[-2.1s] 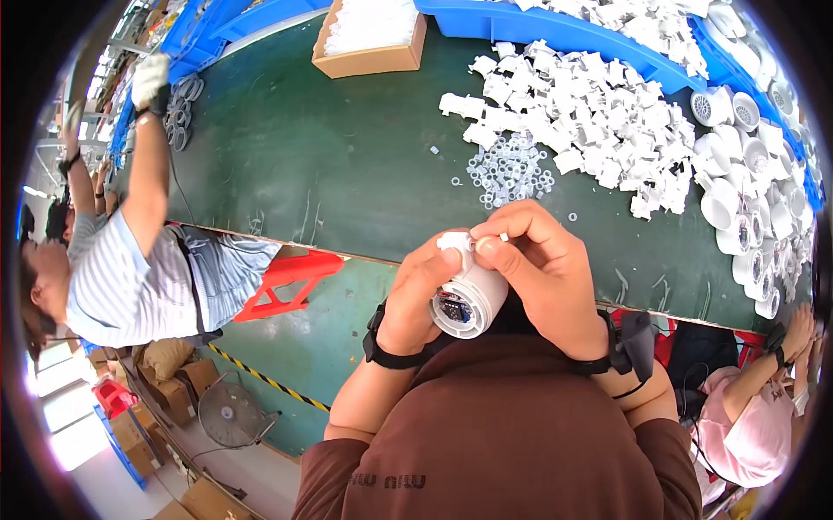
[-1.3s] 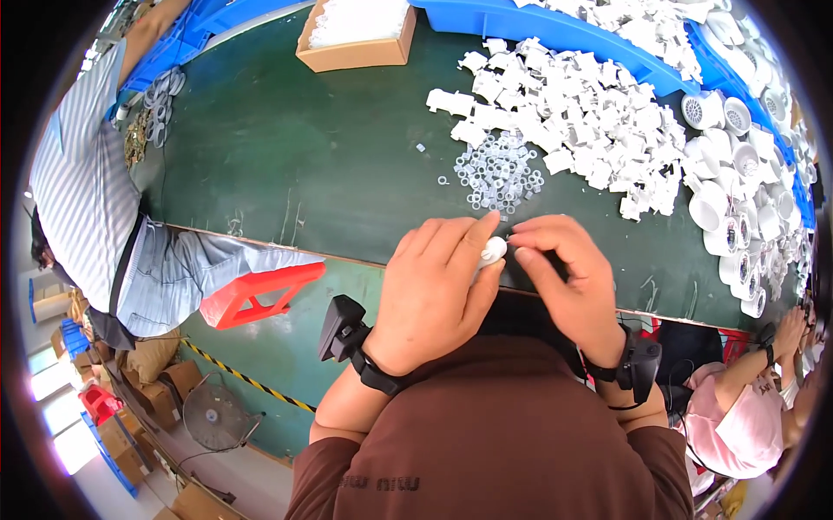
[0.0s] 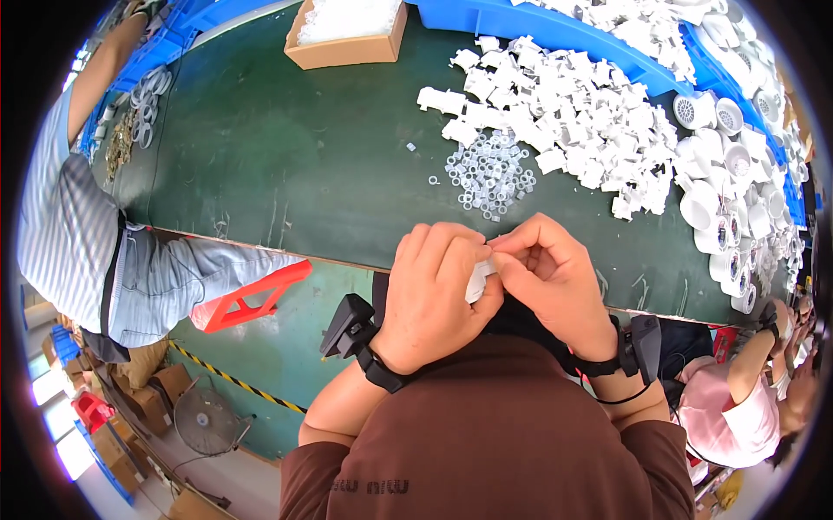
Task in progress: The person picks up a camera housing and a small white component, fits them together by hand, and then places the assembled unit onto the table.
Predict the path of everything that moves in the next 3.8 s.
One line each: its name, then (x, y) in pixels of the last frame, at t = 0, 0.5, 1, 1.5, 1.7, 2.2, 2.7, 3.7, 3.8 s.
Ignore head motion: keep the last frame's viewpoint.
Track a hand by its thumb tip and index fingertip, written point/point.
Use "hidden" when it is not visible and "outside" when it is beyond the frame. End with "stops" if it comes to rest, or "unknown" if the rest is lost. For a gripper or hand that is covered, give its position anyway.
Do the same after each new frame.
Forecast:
white cylindrical camera housing: (476, 283) (473, 282) (242, 130) (181, 103) stops
white cylindrical camera housing: (699, 205) (699, 205) (699, 205) (674, 212) (689, 195) (732, 189) (759, 215) (758, 255) (758, 255)
left hand: (484, 272)/(483, 251) (486, 268)/(485, 258) (332, 204)/(293, 164) (406, 239)/(402, 210) (406, 243)/(404, 217) (399, 246)/(401, 223) (402, 247)/(403, 224) (413, 245)/(413, 222) (413, 244)/(413, 222)
right hand: (500, 263)/(494, 255) (509, 256)/(499, 246) (693, 211)/(723, 199) (691, 213)/(693, 201) (697, 202)/(702, 176) (728, 189)/(731, 170) (757, 232)/(756, 228) (721, 227)/(732, 223) (720, 225)/(731, 223)

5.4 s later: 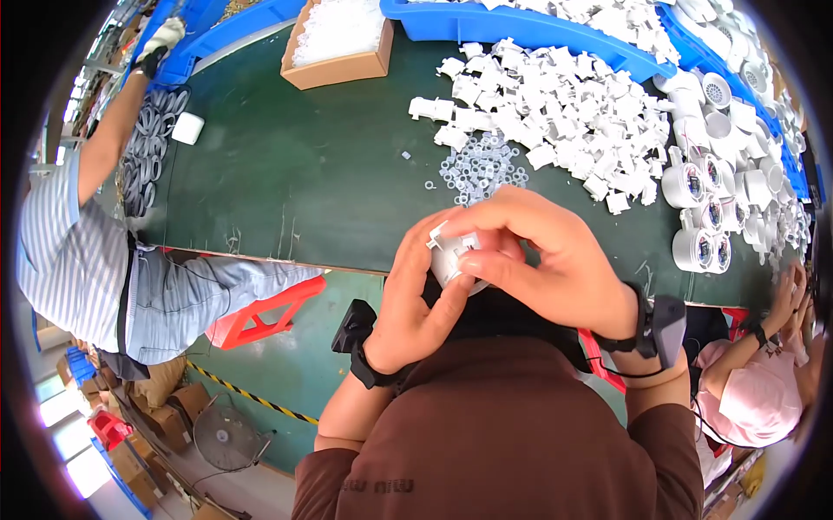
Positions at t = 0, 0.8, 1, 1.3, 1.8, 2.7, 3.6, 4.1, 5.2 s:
white cylindrical camera housing: (456, 259) (466, 266) (479, 264) (466, 277) (470, 287) (446, 268) (447, 269) (440, 273) (460, 272)
small white plastic bracket: hidden hidden (618, 202) (618, 202) (605, 200) (475, 255) (457, 251) (462, 257) (480, 257)
left hand: (465, 280)/(456, 222) (465, 252)/(471, 235) (474, 255)/(478, 236) (455, 260)/(465, 250) (457, 261)/(473, 257) (461, 254)/(464, 227) (463, 263)/(454, 236) (462, 269)/(462, 243) (474, 268)/(478, 242)
right hand: (475, 267)/(451, 233) (485, 246)/(484, 236) (493, 252)/(491, 242) (537, 256)/(530, 234) (609, 222)/(605, 203) (483, 279)/(475, 234) (484, 254)/(479, 230) (486, 263)/(481, 256) (537, 202)/(537, 184)

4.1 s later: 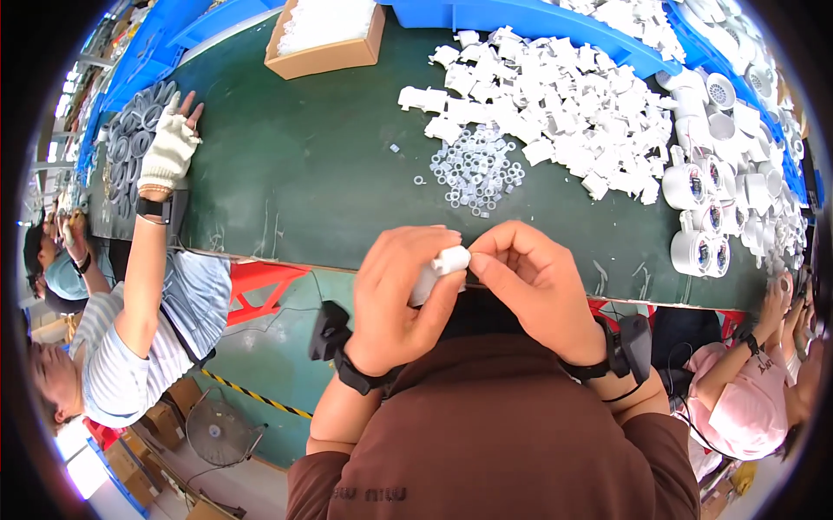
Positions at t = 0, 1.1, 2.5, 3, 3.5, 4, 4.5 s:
white cylindrical camera housing: (427, 281) (449, 280) (441, 286) (438, 285) (208, 154) (153, 144) (153, 144)
white cylindrical camera housing: (685, 186) (685, 186) (685, 186) (685, 186) (685, 186) (635, 204) (450, 265)
small white plastic bracket: (452, 260) (471, 259) (463, 265) (468, 256) hidden hidden hidden
left hand: (451, 271)/(452, 243) (464, 269)/(470, 242) (470, 271)/(467, 246) (464, 265)/(462, 257) (292, 219)/(263, 193) (435, 265)/(436, 228) (466, 267)/(457, 221)
right hand: (478, 264)/(473, 257) (531, 199)/(533, 180) (479, 261)/(471, 249) (485, 255)/(470, 240) (668, 199)/(703, 171) (614, 235)/(667, 179) (489, 286)/(480, 240)

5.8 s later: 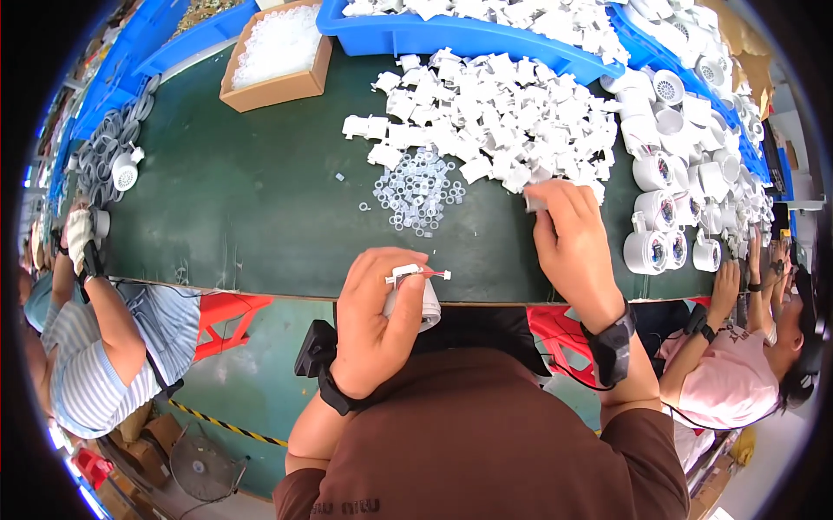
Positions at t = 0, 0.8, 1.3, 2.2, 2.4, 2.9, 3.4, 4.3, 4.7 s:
white cylindrical camera housing: (416, 302) (390, 295) (372, 286) (379, 304) (381, 299) (396, 293) (411, 289) (403, 291) (211, 226)
small white plastic bracket: (535, 200) (506, 236) (402, 270) (383, 279) (384, 281) (416, 271) (422, 269) (417, 265) (224, 190)
left hand: (407, 277)/(420, 273) (376, 271)/(390, 264) (373, 267)/(378, 249) (391, 284)/(378, 253) (397, 288)/(387, 255) (418, 280)/(409, 254) (425, 279)/(419, 250) (416, 277)/(406, 268) (247, 237)/(199, 209)
right hand: (546, 210)/(536, 194) (514, 251)/(509, 233) (413, 292)/(395, 250) (407, 285)/(388, 255) (418, 284)/(397, 260) (469, 203)/(469, 194) (446, 271)/(433, 262) (429, 260)/(415, 253) (575, 246)/(597, 222)

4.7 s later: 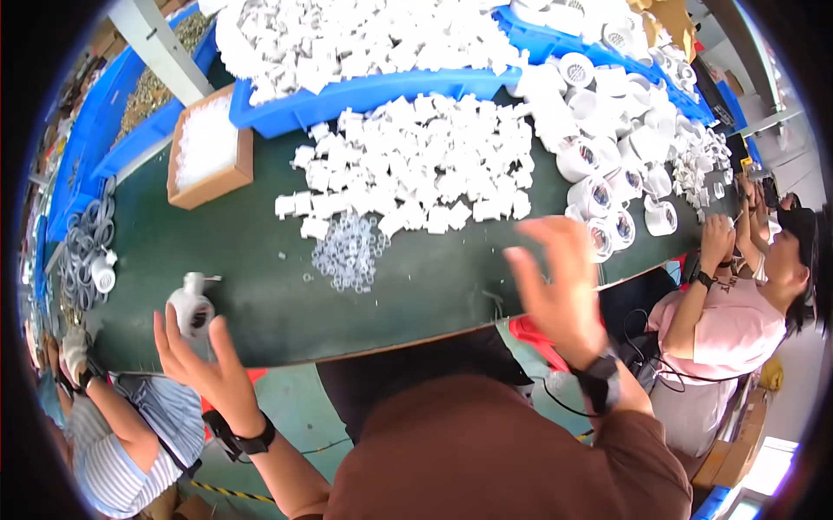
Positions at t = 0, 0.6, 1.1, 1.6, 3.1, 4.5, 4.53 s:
white cylindrical camera housing: (191, 313) (108, 269) stops
white cylindrical camera housing: (595, 240) (535, 260) (335, 341) (337, 360) (362, 361) (330, 350) (330, 350)
small white plastic bracket: hidden hidden hidden hidden (477, 215) (349, 327) (348, 329)
left hand: (222, 320)/(177, 303) (355, 338)/(347, 312) (353, 344)/(326, 309) (343, 345)/(342, 330) (356, 340)/(365, 331) (358, 343)/(347, 310) (359, 343)/(346, 311)
right hand: (514, 261)/(528, 234) (506, 284)/(548, 236) (370, 364)/(346, 316) (357, 347)/(344, 335) (480, 226)/(469, 205) (368, 341)/(349, 312) (369, 342)/(350, 312)

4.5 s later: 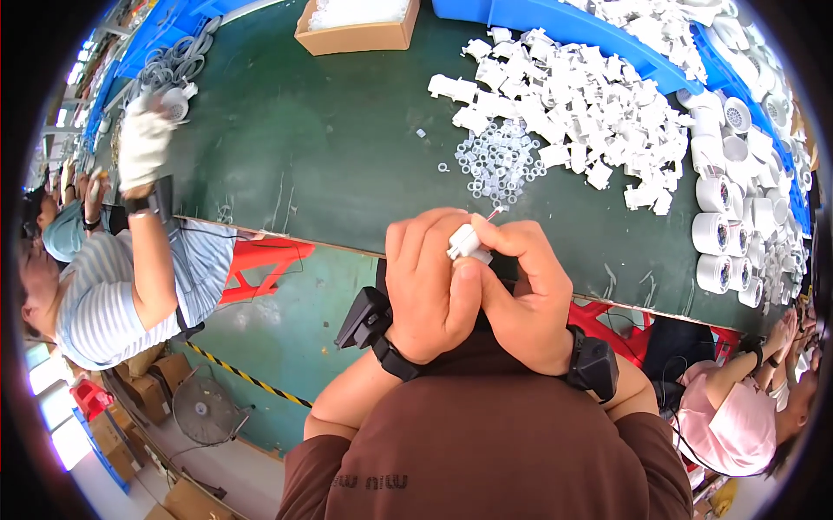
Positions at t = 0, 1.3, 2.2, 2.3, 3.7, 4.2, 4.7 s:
white cylindrical camera housing: (465, 256) (458, 264) (439, 266) (440, 265) (175, 108) stops
white cylindrical camera housing: (711, 233) (711, 233) (711, 233) (711, 233) (498, 220) (476, 250) (495, 256)
left hand: (474, 260)/(472, 221) (473, 253)/(472, 227) (461, 251)/(458, 242) (461, 250)/(459, 241) (512, 260)/(486, 179) (485, 254)/(490, 214) (492, 246)/(493, 225)
right hand: (478, 264)/(478, 223) (495, 246)/(483, 231) (487, 241)/(470, 227) (488, 241)/(470, 227) (507, 261)/(513, 204) (503, 247)/(498, 228) (513, 237)/(507, 229)

